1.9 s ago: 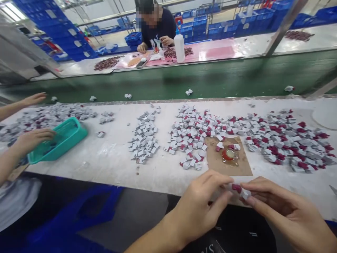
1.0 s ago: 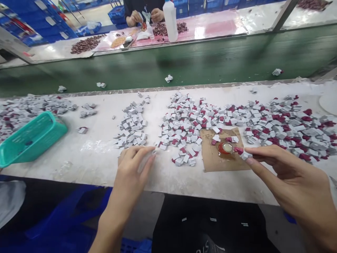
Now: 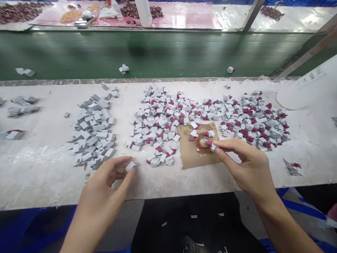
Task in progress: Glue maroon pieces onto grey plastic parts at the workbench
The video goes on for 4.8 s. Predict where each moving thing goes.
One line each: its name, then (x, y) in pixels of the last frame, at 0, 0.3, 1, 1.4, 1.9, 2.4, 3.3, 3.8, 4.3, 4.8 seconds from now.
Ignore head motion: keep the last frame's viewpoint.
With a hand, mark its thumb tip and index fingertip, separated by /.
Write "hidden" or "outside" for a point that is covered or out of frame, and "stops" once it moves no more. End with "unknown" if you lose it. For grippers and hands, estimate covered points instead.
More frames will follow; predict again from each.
maroon and grey plastic piece: (211, 145) (220, 140) (216, 138) (188, 47) (155, 49) (135, 56) stops
small grey plastic part: (130, 166) (181, 145) (203, 138) hidden hidden hidden hidden hidden hidden hidden
maroon and grey plastic piece: (231, 70) (231, 70) (231, 70) (231, 70) (197, 52) (235, 161) (215, 144) (224, 142) (236, 141) (226, 142)
small grey plastic part: hidden hidden hidden hidden hidden hidden (174, 149) (183, 146) (204, 138) (208, 142)
left hand: (136, 166)/(131, 162) (186, 150)/(180, 143) (209, 142)/(211, 138) (177, 79)/(178, 77) (163, 75)/(158, 70) (101, 106)/(101, 104) (179, 148)/(177, 143) (187, 146)/(182, 145) (215, 141)/(209, 136) (219, 146)/(215, 142)
right hand: (217, 148)/(211, 146) (221, 143)/(220, 133) (212, 144)/(208, 137) (211, 73)/(204, 67) (204, 75)/(200, 76) (234, 165)/(233, 152) (217, 148)/(210, 144) (221, 148)/(216, 142) (224, 144)/(221, 136) (219, 145)/(214, 139)

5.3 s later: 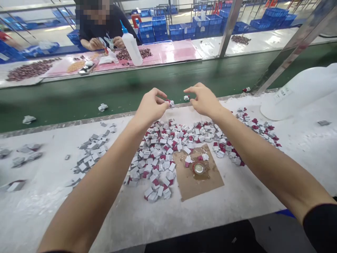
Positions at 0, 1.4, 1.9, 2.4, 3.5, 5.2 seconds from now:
maroon and grey plastic piece: (171, 104) (22, 127) stops
maroon and grey plastic piece: (186, 98) hidden (202, 171) (207, 169) (194, 155) (114, 110)
small grey plastic part: hidden hidden (133, 198) (145, 188) (186, 155) hidden
left hand: (169, 103)/(168, 100) (107, 161)/(104, 162) (131, 198)/(131, 196) (145, 191)/(142, 187) (194, 156)/(194, 151) (125, 167)/(125, 164)

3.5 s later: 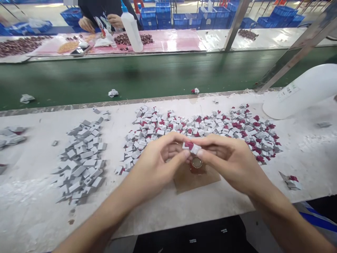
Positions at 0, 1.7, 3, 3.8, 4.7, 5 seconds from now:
maroon and grey plastic piece: (193, 148) (73, 103) stops
maroon and grey plastic piece: (195, 91) hidden (214, 169) (183, 119) (148, 95) (148, 95)
small grey plastic part: hidden (123, 153) (197, 161) hidden hidden hidden
left hand: (194, 147)/(194, 143) (118, 155)/(118, 152) (210, 169)/(204, 157) (186, 121)/(184, 118) (108, 146)/(105, 145) (100, 149)/(100, 149)

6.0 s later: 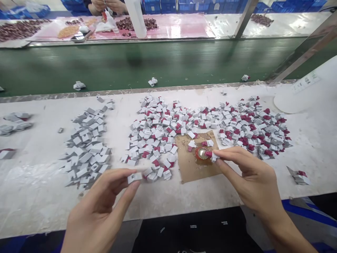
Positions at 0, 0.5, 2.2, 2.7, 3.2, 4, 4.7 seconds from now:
maroon and grey plastic piece: (212, 155) (226, 155) (180, 73) stops
small grey plastic part: (135, 177) (206, 152) hidden hidden hidden hidden hidden
maroon and grey plastic piece: (245, 78) (245, 78) hidden (239, 164) (217, 156) (223, 153) (218, 153)
small grey plastic part: hidden hidden hidden hidden (134, 150) (204, 150) (205, 152)
left hand: (138, 180)/(134, 174) (217, 158)/(217, 150) (125, 130)/(126, 129) unknown
right hand: (219, 159)/(213, 154) (227, 156)/(225, 147) unknown

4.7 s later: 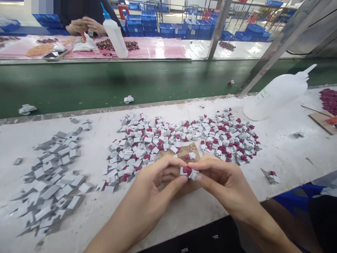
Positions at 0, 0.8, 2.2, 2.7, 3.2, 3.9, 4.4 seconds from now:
maroon and grey plastic piece: (191, 173) (178, 92) (134, 103) stops
maroon and grey plastic piece: (231, 83) (218, 80) (206, 176) (189, 175) (198, 172) (193, 175) (192, 194)
small grey plastic part: hidden hidden (84, 194) (105, 217) (124, 214) (179, 178) (185, 196)
left hand: (191, 173)/(193, 171) (178, 90)/(174, 89) (82, 195)/(92, 192) (111, 221)/(110, 205) (123, 216)/(115, 208) (185, 180)/(186, 176) (190, 198)/(192, 194)
right hand: (193, 176)/(187, 167) (205, 80)/(207, 79) (212, 181)/(210, 171) (196, 176)/(189, 173) (199, 175)/(198, 167) (195, 182)/(193, 174) (194, 201)/(192, 197)

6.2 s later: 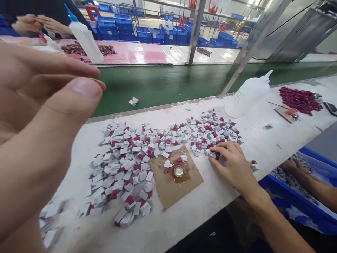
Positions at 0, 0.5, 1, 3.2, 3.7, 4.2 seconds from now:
maroon and grey plastic piece: (213, 154) (222, 173) hidden (191, 175) (185, 176) (192, 173)
small grey plastic part: hidden hidden hidden hidden (165, 192) (177, 178)
right hand: (213, 155)/(210, 151) (219, 174)/(222, 165) unknown

